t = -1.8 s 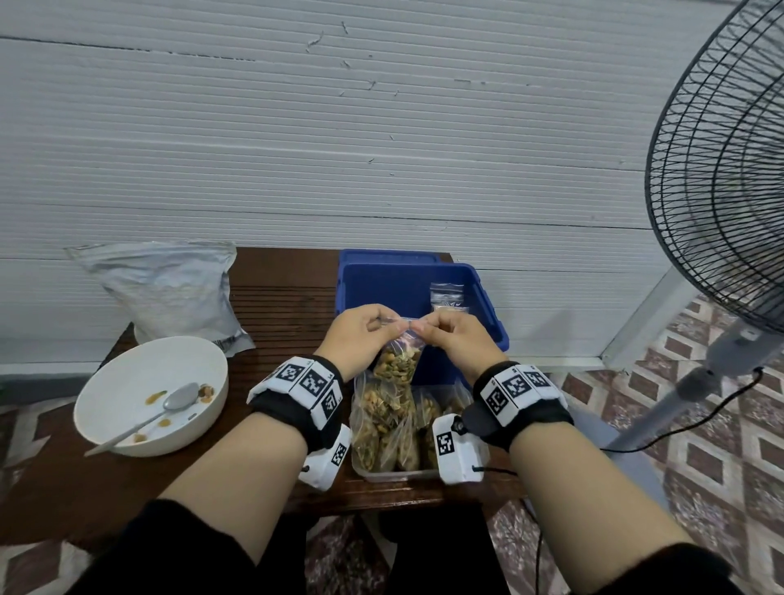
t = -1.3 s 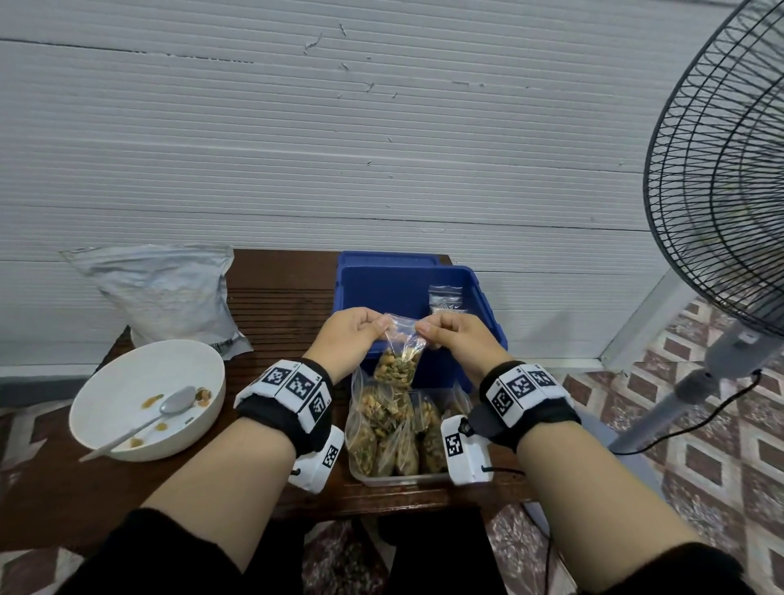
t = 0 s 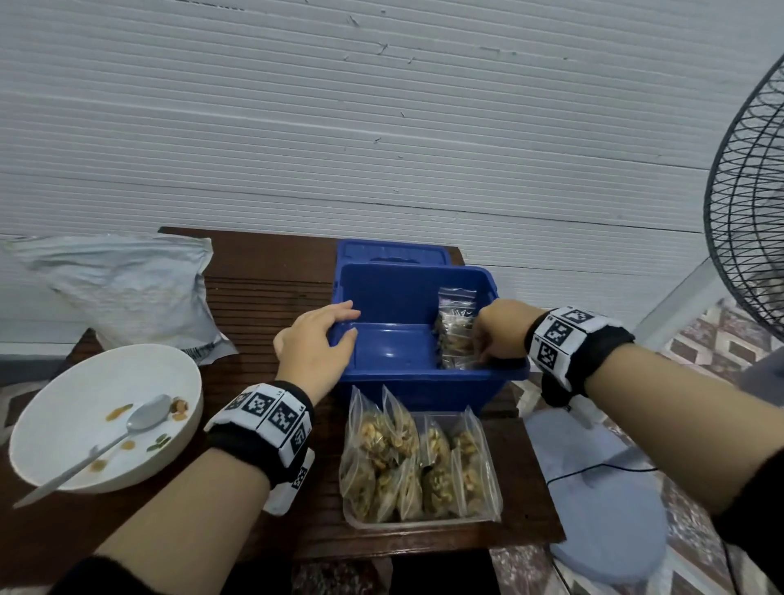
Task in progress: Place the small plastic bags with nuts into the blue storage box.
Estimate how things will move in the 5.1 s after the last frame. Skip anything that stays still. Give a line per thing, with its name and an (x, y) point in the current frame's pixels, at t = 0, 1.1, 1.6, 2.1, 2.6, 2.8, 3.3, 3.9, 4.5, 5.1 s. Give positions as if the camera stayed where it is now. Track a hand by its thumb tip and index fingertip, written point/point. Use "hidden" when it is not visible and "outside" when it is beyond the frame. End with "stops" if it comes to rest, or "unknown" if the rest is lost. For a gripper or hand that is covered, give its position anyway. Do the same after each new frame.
small zip bag of nuts: (399, 426) (390, 423) (394, 397) (394, 400) (395, 401) (397, 404) (410, 397) (421, 287) (405, 315) (401, 309)
left hand: (352, 328)/(360, 312) (361, 374)/(372, 363) (384, 384)/(386, 393) (386, 383)/(383, 393) (382, 384)/(376, 393) (385, 389)/(378, 396) (379, 366)/(378, 376) (340, 296)/(336, 304) (344, 299)/(332, 290) (347, 304)/(334, 297)
right hand: (480, 359)/(475, 357) (395, 415)/(405, 422) (403, 389)/(394, 386) (410, 389)/(408, 396) (411, 394)/(403, 392) (410, 393)/(411, 397) (418, 375)/(422, 388) (421, 269)/(427, 268) (411, 294)/(409, 300) (405, 284)/(405, 284)

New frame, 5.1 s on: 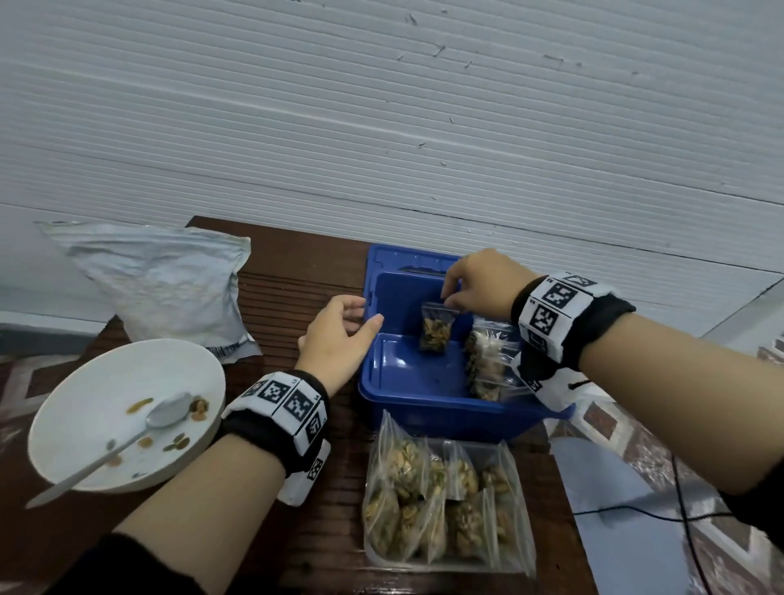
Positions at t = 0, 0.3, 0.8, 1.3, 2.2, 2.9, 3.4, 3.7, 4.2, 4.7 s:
small zip bag of nuts: (402, 459) (402, 459) (401, 462) (420, 472) (440, 480) (437, 480) (430, 479) (429, 468) (467, 347) (435, 339)
left hand: (381, 319)/(369, 310) (386, 347)/(361, 338) (406, 445)/(380, 454) (426, 461)/(428, 470) (441, 462)/(439, 474) (437, 457)/(443, 478) (427, 452)/(430, 475) (422, 435)/(427, 451) (363, 337)/(358, 331) (381, 318)/(367, 289)
right hand: (445, 304)/(444, 303) (421, 374)/(422, 375) (412, 460)/(406, 457) (432, 449)/(419, 444) (481, 486)/(485, 502) (473, 478)/(467, 473) (463, 478)/(449, 470) (462, 458)/(444, 446) (480, 325)/(478, 324) (448, 327)/(440, 331)

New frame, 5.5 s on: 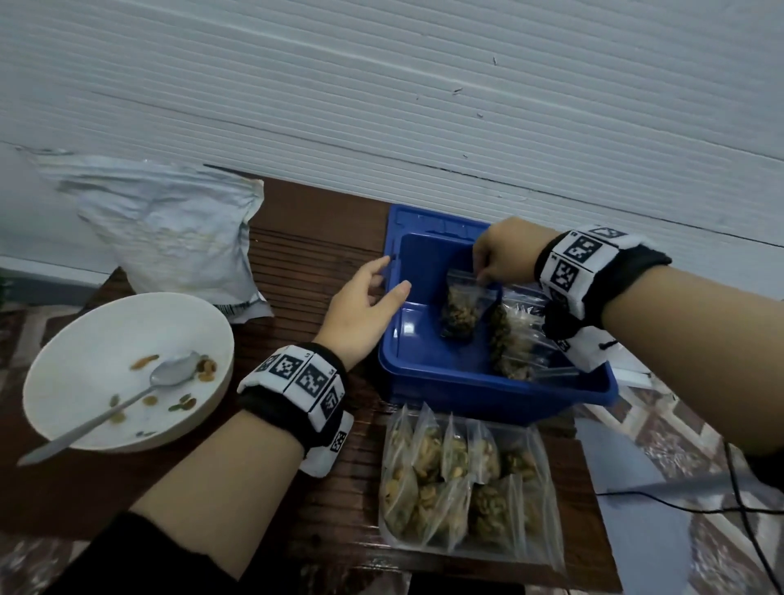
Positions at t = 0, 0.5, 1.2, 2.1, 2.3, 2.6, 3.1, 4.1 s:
small zip bag of nuts: (462, 312) (477, 332) stops
small zip bag of nuts: (454, 512) (454, 512) (458, 508) (462, 447) (466, 441) (465, 448) (483, 452) (466, 322)
left hand: (407, 284)/(389, 258) (421, 326)/(391, 294) (426, 401)/(393, 346) (465, 417)/(462, 431) (463, 419)/(458, 426) (476, 425)/(480, 444) (480, 423)/(479, 402) (402, 298)/(393, 264)
right hand: (479, 279)/(477, 279) (509, 352)/(521, 368) (477, 500)/(465, 486) (498, 424)/(501, 426) (498, 424)/(503, 433) (486, 434)/(495, 434) (496, 425)/(506, 432) (485, 294)/(473, 305)

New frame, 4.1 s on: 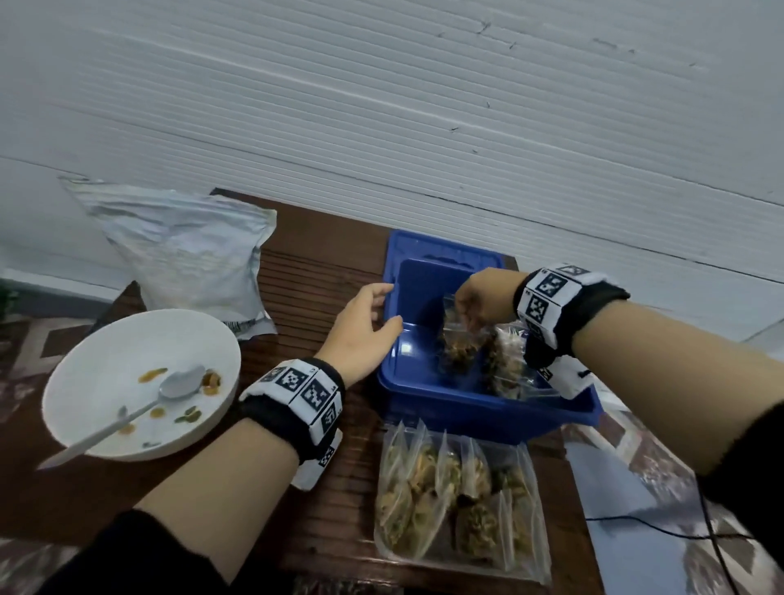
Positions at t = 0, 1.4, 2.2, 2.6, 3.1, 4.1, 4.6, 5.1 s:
small zip bag of nuts: (394, 513) (394, 513) (423, 440) (425, 436) (438, 451) (467, 352) (459, 361) (461, 360)
left hand: (400, 318)/(392, 287) (428, 451)/(379, 446) (429, 453)/(416, 431) (431, 428)/(429, 430) (441, 441)/(435, 417) (397, 315)/(383, 303) (400, 316)/(389, 294) (404, 317)/(383, 300)
right hand: (477, 317)/(466, 326) (461, 410)/(457, 409) (451, 436)/(459, 434) (451, 435)/(458, 435) (451, 450)/(463, 456) (483, 342)/(486, 342) (471, 335)/(462, 340) (469, 336)/(467, 330)

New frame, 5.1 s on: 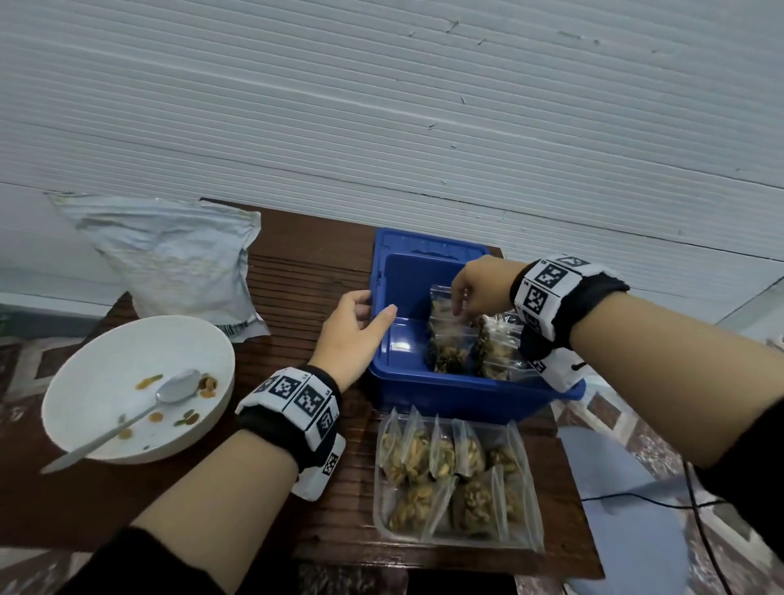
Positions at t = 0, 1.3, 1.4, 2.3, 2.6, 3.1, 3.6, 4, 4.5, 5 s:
small zip bag of nuts: (475, 505) (479, 502) (480, 505) (491, 512) (491, 518) (485, 517) (513, 494) (548, 383) (463, 348) (456, 358)
left hand: (392, 307)/(371, 294) (438, 461)/(382, 378) (444, 458)/(413, 394) (489, 485)/(489, 497) (499, 491)/(502, 494) (486, 482)/(496, 502) (442, 426)/(445, 428) (370, 328)/(362, 318) (384, 318)/(377, 289) (384, 317)/(375, 289)
right hand: (457, 323)/(455, 317) (510, 514)/(503, 477) (513, 512)/(504, 476) (530, 502)/(563, 508) (520, 507)/(555, 498) (506, 504)/(537, 485) (523, 477)/(525, 452) (562, 354)/(538, 350) (474, 325)/(461, 333) (458, 343)/(451, 345)

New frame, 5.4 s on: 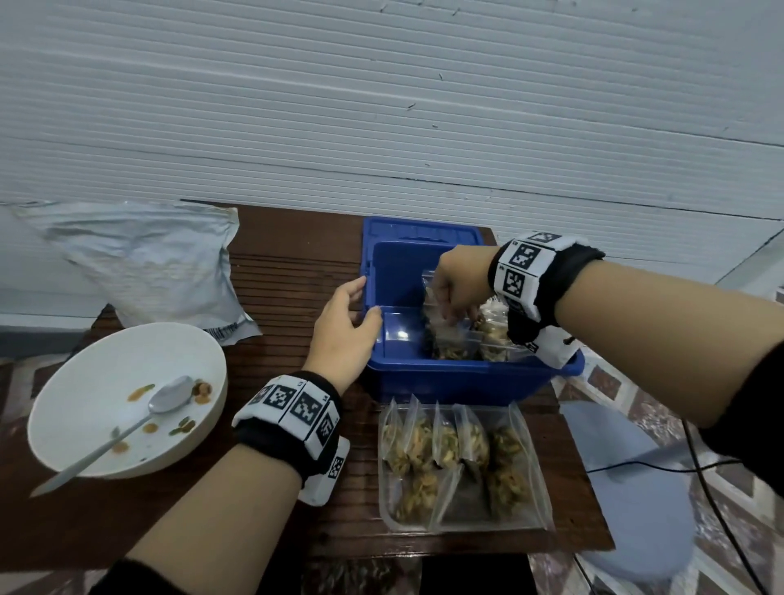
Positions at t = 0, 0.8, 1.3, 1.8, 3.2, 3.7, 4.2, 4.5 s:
small zip bag of nuts: (452, 340) (464, 352) stops
small zip bag of nuts: (506, 488) (506, 488) (489, 473) (496, 455) (521, 327) (462, 342) stops
left hand: (377, 306)/(366, 277) (450, 382)/(449, 371) (513, 472)/(514, 477) (490, 444)/(493, 454) (372, 310)/(377, 336) (372, 301)/(375, 323) (373, 302)/(378, 318) (378, 320)/(379, 322)
right hand: (452, 321)/(451, 326) (515, 474)/(547, 464) (520, 469)/(512, 461) (524, 458)/(529, 441) (509, 296)/(524, 297) (460, 336)/(462, 335) (456, 351)/(449, 355) (449, 338)/(437, 335)

